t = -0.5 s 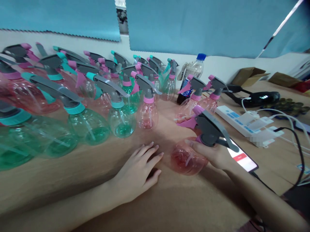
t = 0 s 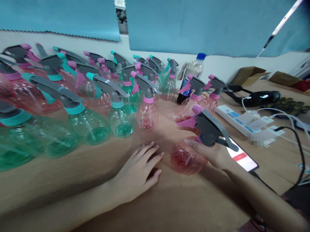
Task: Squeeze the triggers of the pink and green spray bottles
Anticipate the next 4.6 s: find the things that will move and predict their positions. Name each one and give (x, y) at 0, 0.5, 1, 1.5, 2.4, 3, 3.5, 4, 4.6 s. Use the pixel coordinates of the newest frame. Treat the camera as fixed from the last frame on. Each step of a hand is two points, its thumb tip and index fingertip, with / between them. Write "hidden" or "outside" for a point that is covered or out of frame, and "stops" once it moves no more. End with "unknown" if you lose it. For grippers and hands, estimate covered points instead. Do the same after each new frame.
pink spray bottle: (196, 147) (195, 146) (196, 147) (196, 148) (197, 150) (194, 149) (192, 145) (192, 141) (172, 109)

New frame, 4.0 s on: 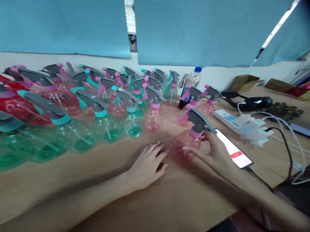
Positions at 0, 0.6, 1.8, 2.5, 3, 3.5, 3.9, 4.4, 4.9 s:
pink spray bottle: (192, 137) (175, 113) (173, 107) stops
pink spray bottle: (193, 103) (193, 103) (191, 106) (189, 140) (186, 153) (190, 142) (195, 135) (195, 133) (196, 132)
left hand: (165, 164)/(168, 153) (164, 165)/(168, 154) (165, 160)/(168, 150) (191, 162)/(181, 131) (189, 184)/(187, 143) (165, 172)/(165, 151) (164, 171)/(165, 153) stops
right hand: (186, 149)/(194, 134) (172, 117)/(177, 109) (187, 108)/(193, 104) (185, 151)/(192, 132) unknown

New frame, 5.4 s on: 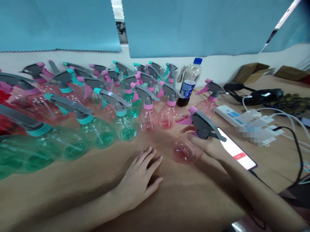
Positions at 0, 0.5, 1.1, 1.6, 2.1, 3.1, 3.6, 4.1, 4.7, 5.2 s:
right hand: (188, 135)/(181, 125) (190, 136)/(186, 127) (192, 136)/(188, 131) (192, 139)/(191, 131) (188, 136)/(183, 119) (186, 135)/(181, 120) (190, 136)/(182, 123) (192, 137)/(198, 140) (191, 139)/(197, 139) (187, 137)/(185, 132)

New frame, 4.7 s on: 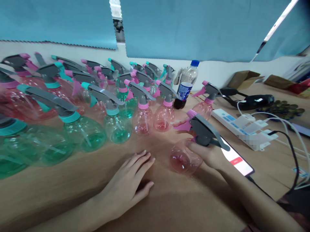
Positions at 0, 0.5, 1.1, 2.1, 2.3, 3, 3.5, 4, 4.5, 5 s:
right hand: (188, 142)/(195, 143) (183, 140)/(181, 134) (182, 140)/(177, 127) (188, 144)/(195, 144) (188, 144)/(192, 143) (185, 143)/(177, 129) (181, 140)/(175, 124) (182, 139)/(176, 124) (183, 142)/(178, 129) (186, 143)/(189, 140)

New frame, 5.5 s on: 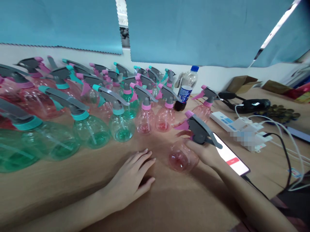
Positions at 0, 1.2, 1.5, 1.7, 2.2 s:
pink spray bottle: (189, 145) (189, 145) (191, 147) (195, 146) (193, 117)
left hand: (152, 178)/(155, 162) (153, 177)/(155, 161) (154, 176)/(155, 160) (154, 176)/(156, 160) (164, 170)/(167, 157)
right hand: (185, 141)/(183, 136) (175, 141)/(180, 124) (180, 158)/(186, 140) (185, 157)/(194, 142) (189, 122)/(195, 113)

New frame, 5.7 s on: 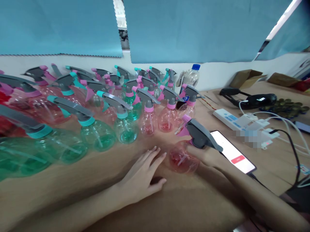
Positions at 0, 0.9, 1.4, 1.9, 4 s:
right hand: (185, 143)/(193, 147) (187, 141)/(178, 129) (186, 140)/(182, 133) (186, 140)/(182, 135) unknown

